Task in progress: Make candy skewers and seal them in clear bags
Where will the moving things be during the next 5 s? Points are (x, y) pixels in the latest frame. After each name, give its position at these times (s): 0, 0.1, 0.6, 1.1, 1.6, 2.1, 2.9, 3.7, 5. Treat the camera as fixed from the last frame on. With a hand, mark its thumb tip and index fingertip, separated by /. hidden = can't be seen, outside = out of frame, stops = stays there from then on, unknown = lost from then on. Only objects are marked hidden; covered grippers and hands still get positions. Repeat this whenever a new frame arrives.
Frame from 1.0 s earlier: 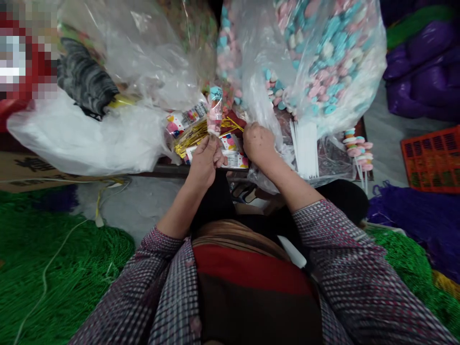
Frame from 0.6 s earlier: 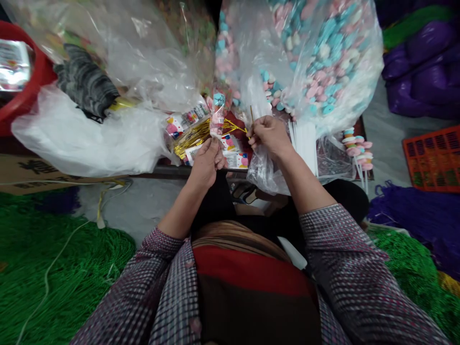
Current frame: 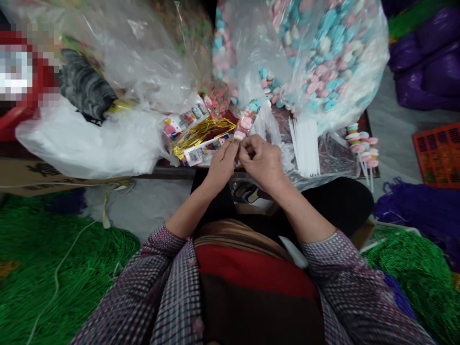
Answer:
candy skewer in clear printed bag: (247, 120) (246, 120) (271, 139) (264, 122) (267, 124) (262, 124) (292, 149) (252, 143) (385, 260)
gold twist tie: (239, 145) (238, 144) (249, 159) (252, 146) (254, 149) (249, 146) (260, 148) hidden hidden
left hand: (238, 136)/(233, 153) (237, 135)/(232, 152) (251, 150)/(241, 171) (249, 131)/(247, 159) (253, 136)/(250, 162) (247, 144)/(240, 158) (258, 144)/(252, 137) (238, 118)/(261, 156) (229, 154)/(227, 150)
right hand: (240, 147)/(238, 148) (240, 146)/(239, 149) (248, 160)/(248, 150) (248, 144)/(250, 152) (251, 144)/(254, 157) (251, 146)/(250, 155) (259, 148)/(266, 153) (261, 151)/(259, 156) (370, 228)/(388, 240)

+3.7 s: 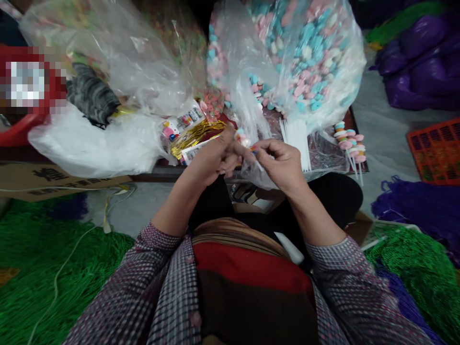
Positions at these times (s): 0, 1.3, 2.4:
candy skewer in clear printed bag: (242, 140) (380, 252) hidden
empty clear bag with colorful print: hidden (214, 153) (260, 159)
left hand: (228, 117)/(252, 151) (225, 154)/(223, 150) (255, 155)/(242, 168)
right hand: (252, 147)/(250, 152) (364, 222)/(381, 233) (264, 153)/(266, 165)

